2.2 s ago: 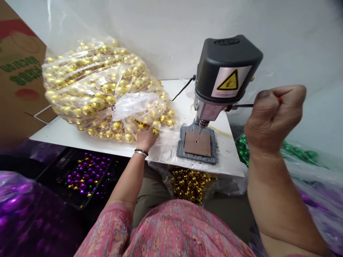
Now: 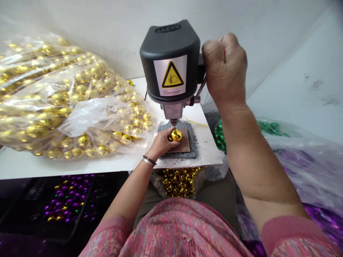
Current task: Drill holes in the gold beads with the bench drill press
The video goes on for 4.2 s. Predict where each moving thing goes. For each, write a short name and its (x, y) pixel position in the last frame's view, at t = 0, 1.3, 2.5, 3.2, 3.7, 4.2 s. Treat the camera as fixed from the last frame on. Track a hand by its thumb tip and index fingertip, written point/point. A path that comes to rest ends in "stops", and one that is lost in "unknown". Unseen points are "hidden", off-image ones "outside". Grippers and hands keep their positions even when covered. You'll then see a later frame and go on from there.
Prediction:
drill press feed lever with red knob: (203, 84) (200, 118) (208, 84) (204, 87) (202, 85) (201, 86)
gold bead: hidden hidden hidden (161, 141) (169, 135) (175, 135)
left hand: (177, 143)/(176, 128) (178, 143)/(178, 132) (128, 146)/(128, 137) (158, 140)/(162, 139) (173, 135)/(171, 133) (178, 140)/(174, 129)
right hand: (204, 41)/(218, 57) (204, 127)/(205, 128) (216, 42)/(217, 64) (211, 46)/(218, 66) (207, 32)/(213, 52) (205, 26)/(214, 53)

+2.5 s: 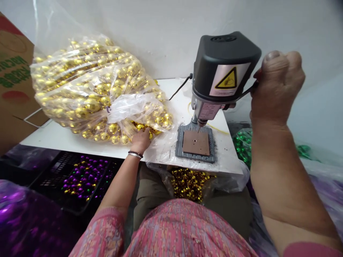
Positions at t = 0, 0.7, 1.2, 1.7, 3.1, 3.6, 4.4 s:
drill press feed lever with red knob: (249, 91) (245, 93) (241, 92) (241, 92) (237, 117) (245, 103) (248, 97)
gold bead: hidden (183, 139) (190, 136) (196, 137) (197, 137) (196, 137) hidden
left hand: (149, 139)/(149, 131) (182, 137)/(184, 138) (195, 136)/(192, 134) (198, 142)/(195, 131) (200, 144)/(199, 134) (201, 144)/(198, 135) (168, 130)/(162, 130)
right hand: (269, 53)/(262, 73) (262, 56)/(267, 75) (260, 43)/(264, 62) (261, 38)/(264, 63) (239, 126)/(237, 127) (266, 84)/(257, 95) (273, 70)/(259, 81)

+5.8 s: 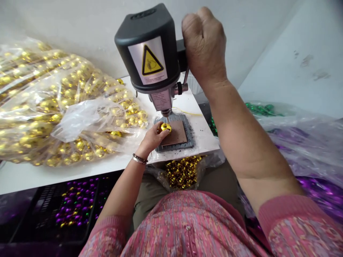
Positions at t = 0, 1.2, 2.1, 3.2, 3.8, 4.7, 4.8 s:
drill press feed lever with red knob: (186, 74) (195, 98) (191, 103) (193, 66) (194, 65) (188, 71) (188, 71)
gold bead: (166, 128) (172, 128) (173, 128) hidden hidden hidden hidden
gold bead: hidden hidden hidden hidden (131, 137) (161, 133) (163, 132)
left hand: (168, 130)/(165, 123) (176, 134)/(172, 121) (176, 134)/(175, 124) (124, 138)/(127, 134) (135, 140)/(131, 133) (163, 137)/(159, 127) (165, 136)/(162, 127)
right hand: (192, 12)/(193, 32) (194, 101)/(194, 103) (196, 114)/(196, 115) (195, 15)/(195, 46) (195, 9)/(195, 33) (182, 6)/(194, 30) (182, 5)/(194, 30)

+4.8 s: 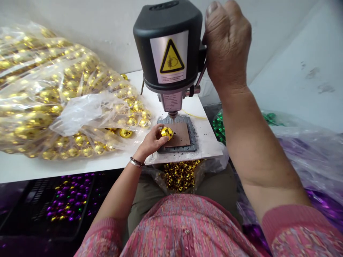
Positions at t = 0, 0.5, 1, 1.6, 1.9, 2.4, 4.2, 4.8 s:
drill press feed lever with red knob: (203, 72) (201, 73) (200, 74) (201, 73) (203, 71) (206, 100) (211, 65) (205, 71)
gold bead: (167, 133) (172, 130) (167, 129) (175, 130) (175, 130) (176, 130) hidden hidden
left hand: (169, 138)/(165, 128) (173, 136)/(173, 126) (171, 131)/(167, 124) (177, 137)/(176, 124) (178, 137)/(175, 123) (178, 138)/(176, 123) (129, 131)/(130, 133) (153, 138)/(151, 129)
right hand: (206, 0)/(216, 28) (208, 1)/(214, 28) (208, 4)/(213, 27) (210, 1)/(204, 28) (209, 17)/(222, 35) (205, 99)/(208, 104) (201, 15)/(198, 30) outside/(207, 15)

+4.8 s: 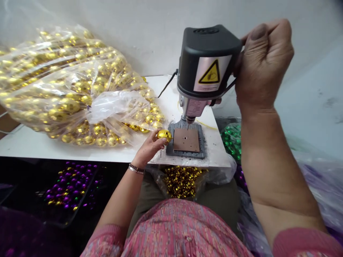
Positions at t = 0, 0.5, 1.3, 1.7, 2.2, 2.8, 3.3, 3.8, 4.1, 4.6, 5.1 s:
drill press feed lever with red knob: (232, 85) (232, 92) (226, 86) (231, 99) (225, 110) (222, 115) (233, 90) (233, 89) (233, 89) (231, 87) (225, 86)
gold bead: (164, 136) (184, 133) (191, 133) (189, 134) (188, 134) (187, 135) (185, 139) (189, 186) hidden hidden hidden
gold bead: hidden hidden hidden hidden hidden hidden hidden hidden (153, 134) (168, 133) (184, 133)
left hand: (167, 138)/(165, 130) (184, 136)/(179, 129) (189, 141)/(186, 126) (190, 142)/(186, 127) (190, 142)/(186, 127) (189, 142)/(186, 128) (191, 146)/(186, 134) (144, 129)/(143, 130) (158, 137)/(153, 133) unknown
right hand: (255, 21)/(243, 40) (265, 32)/(250, 51) (245, 22)/(245, 39) (258, 61)/(247, 62) (243, 109)/(236, 110) (235, 119)/(228, 122) (276, 31)/(257, 53) (259, 36)/(248, 57) (258, 37)/(249, 56) (251, 28)/(251, 50) (245, 23)/(244, 43)

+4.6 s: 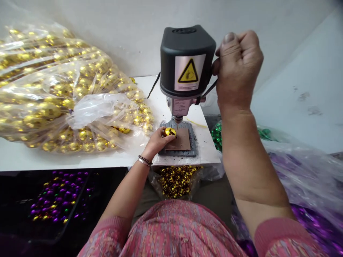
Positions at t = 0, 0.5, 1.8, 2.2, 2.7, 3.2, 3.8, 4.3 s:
drill press feed lever with red knob: (212, 86) (208, 85) (207, 108) (207, 111) (214, 84) (215, 85) (213, 82) (208, 87)
gold bead: (159, 134) (175, 133) (179, 134) (179, 134) (178, 137) hidden hidden hidden
gold bead: hidden hidden hidden hidden hidden hidden (144, 138) (170, 132)
right hand: (225, 30)/(227, 51) (220, 25)/(220, 44) (217, 109)/(216, 102) (214, 116)/(211, 117) (227, 29)/(223, 51) (225, 30)/(223, 49) (218, 31)/(223, 45) (215, 30)/(222, 47)

